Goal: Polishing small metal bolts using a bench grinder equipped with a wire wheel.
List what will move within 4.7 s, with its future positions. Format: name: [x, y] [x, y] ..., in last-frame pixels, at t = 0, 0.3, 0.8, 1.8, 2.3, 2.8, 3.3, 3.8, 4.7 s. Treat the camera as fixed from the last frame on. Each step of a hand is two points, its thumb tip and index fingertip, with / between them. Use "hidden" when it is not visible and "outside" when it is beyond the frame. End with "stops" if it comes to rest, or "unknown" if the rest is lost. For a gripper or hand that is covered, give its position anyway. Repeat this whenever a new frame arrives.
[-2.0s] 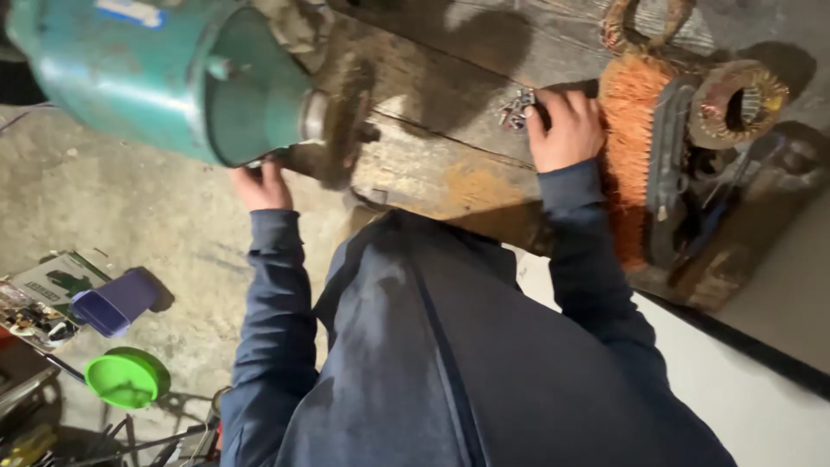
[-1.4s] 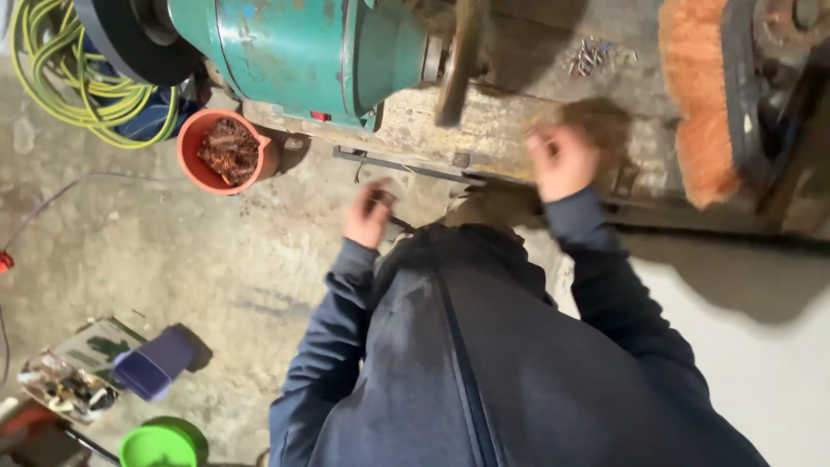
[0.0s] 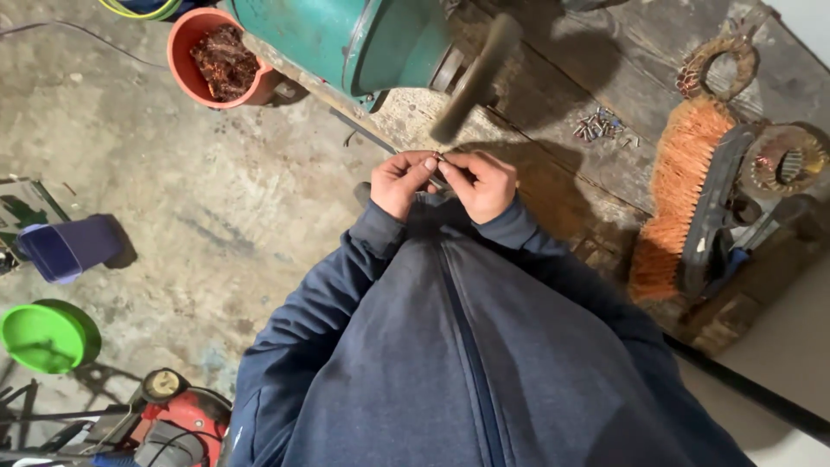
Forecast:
right hand: [445, 161]/[448, 154] [448, 153]/[451, 146] [449, 154]/[444, 153] [452, 151]/[442, 159] [453, 153]/[442, 162] [455, 147]/[441, 160] [455, 148]/[443, 166] [456, 147]/[450, 167] [437, 163]/[421, 160]

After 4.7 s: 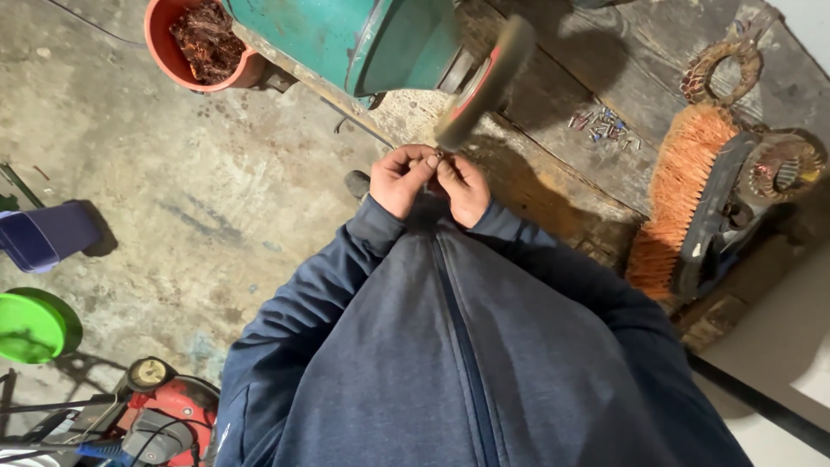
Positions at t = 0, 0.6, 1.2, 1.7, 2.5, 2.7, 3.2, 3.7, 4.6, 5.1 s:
left hand: [431, 161]/[436, 155] [434, 153]/[430, 150] [431, 153]/[430, 155] [437, 171]/[443, 160] [444, 165]/[447, 155] [444, 164]/[449, 155] [445, 167]/[447, 155] [445, 178]/[447, 162] [440, 166]/[441, 154] [438, 173]/[440, 165]
right hand: [443, 162]/[425, 158] [443, 158]/[422, 155] [443, 160]/[438, 169] [447, 168]/[451, 168] [453, 161]/[455, 158] [455, 160]/[458, 157] [454, 161]/[459, 156] [451, 166]/[457, 163] [449, 161]/[452, 159] [448, 171]/[452, 168]

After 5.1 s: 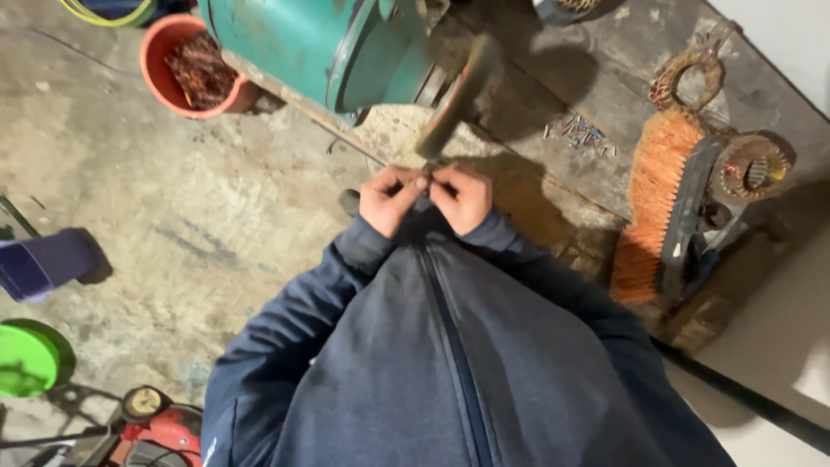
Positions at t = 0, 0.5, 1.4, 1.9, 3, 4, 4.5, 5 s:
crumpled white rag: hidden outside outside outside [429, 255] [137, 308] [273, 253] [221, 284]
flat black phone-like device: hidden outside outside outside [379, 270] [168, 345] [65, 328] [81, 327]
left hand: [421, 183]/[422, 176] [422, 197]/[427, 192] [442, 202]/[446, 203] [435, 205]/[437, 202] [395, 271]/[402, 266] [182, 344]/[180, 340] [69, 325]/[81, 331] [175, 293]/[179, 287]
right hand: [431, 181]/[434, 177] outside outside outside [451, 227]/[448, 213] [180, 255]/[180, 251] [312, 242]/[313, 232] [266, 277]/[278, 265]

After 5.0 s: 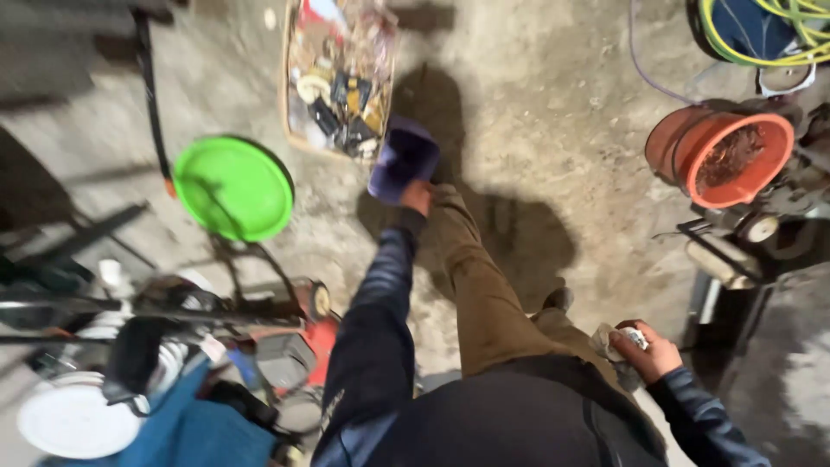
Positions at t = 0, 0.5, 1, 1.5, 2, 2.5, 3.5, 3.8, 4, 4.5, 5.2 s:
crumpled white rag: [625, 340] [617, 422] outside outside outside outside outside stops
left hand: [429, 184]/[434, 182] [597, 312]/[600, 317] [614, 415]/[612, 407] [634, 462]/[626, 451] [651, 429]/[646, 423] [655, 459]/[649, 458] outside outside outside outside outside
right hand: [613, 337]/[617, 327] [592, 391]/[597, 377] outside outside outside outside outside outside outside outside outside

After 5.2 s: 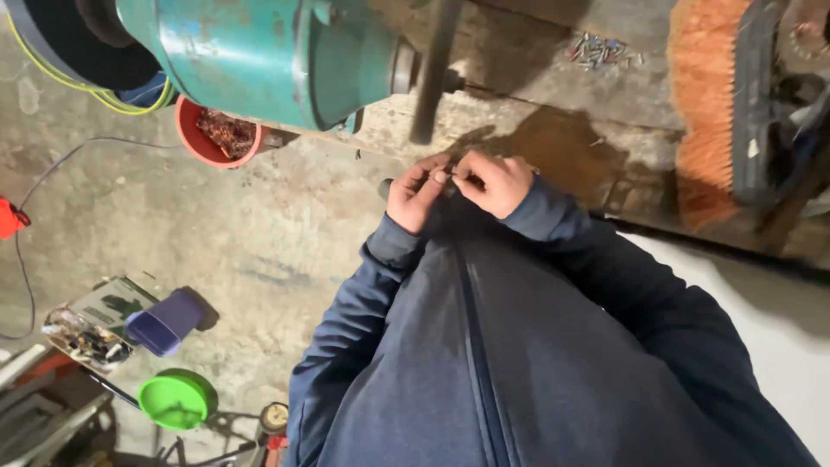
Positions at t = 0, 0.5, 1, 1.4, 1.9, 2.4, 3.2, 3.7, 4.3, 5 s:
small metal bolt: [450, 174] [443, 166] [419, 154] [419, 154] [419, 152] [420, 151] [421, 152] [420, 152] [420, 153] [415, 161]
left hand: [441, 175]/[445, 158] [434, 173]/[437, 164] [413, 165]/[417, 156] [412, 160]/[418, 155] [412, 160]/[416, 156] [413, 159]/[416, 155] [414, 160]/[417, 157] [412, 161]/[416, 157] [411, 162]/[416, 156] [405, 170]/[408, 161]
right hand: [459, 178]/[466, 171] [444, 172]/[449, 162] [422, 159]/[423, 152] [425, 159]/[426, 150] [427, 155]/[425, 156] [428, 152]/[426, 158] [429, 151]/[425, 161] [428, 148]/[424, 163] [428, 147]/[423, 164] [417, 169]/[408, 170]

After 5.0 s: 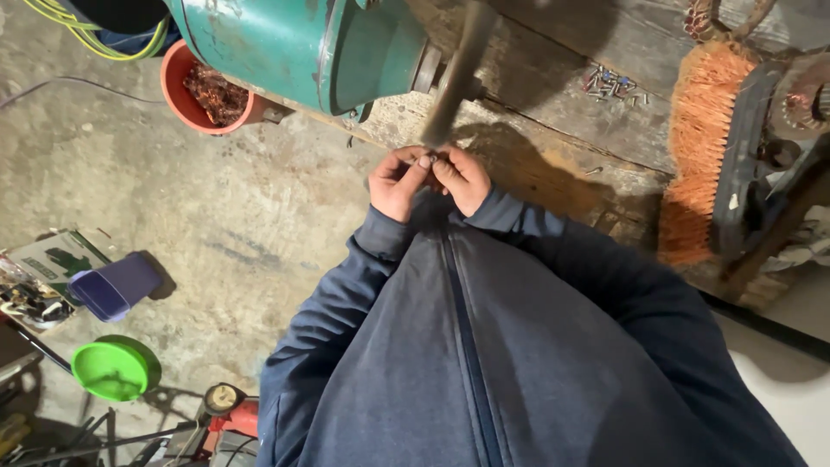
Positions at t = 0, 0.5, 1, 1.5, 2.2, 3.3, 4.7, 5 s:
small metal bolt: [433, 156] [430, 155] [431, 155] [433, 198] [431, 184] [434, 169] [497, 192] [601, 176]
left hand: [423, 162]/[426, 154] [419, 154]/[421, 158] [422, 157]/[423, 160] [427, 199]/[438, 181] [422, 189]/[425, 178] [423, 171]/[432, 170] [485, 199]/[487, 186] [510, 214]/[514, 196]
right hand: [434, 164]/[424, 163] [431, 154]/[425, 161] [435, 158]/[425, 161] [432, 194]/[441, 185] [439, 186]/[440, 176] [448, 167]/[438, 166] [505, 199]/[512, 187] [606, 177]/[612, 169]

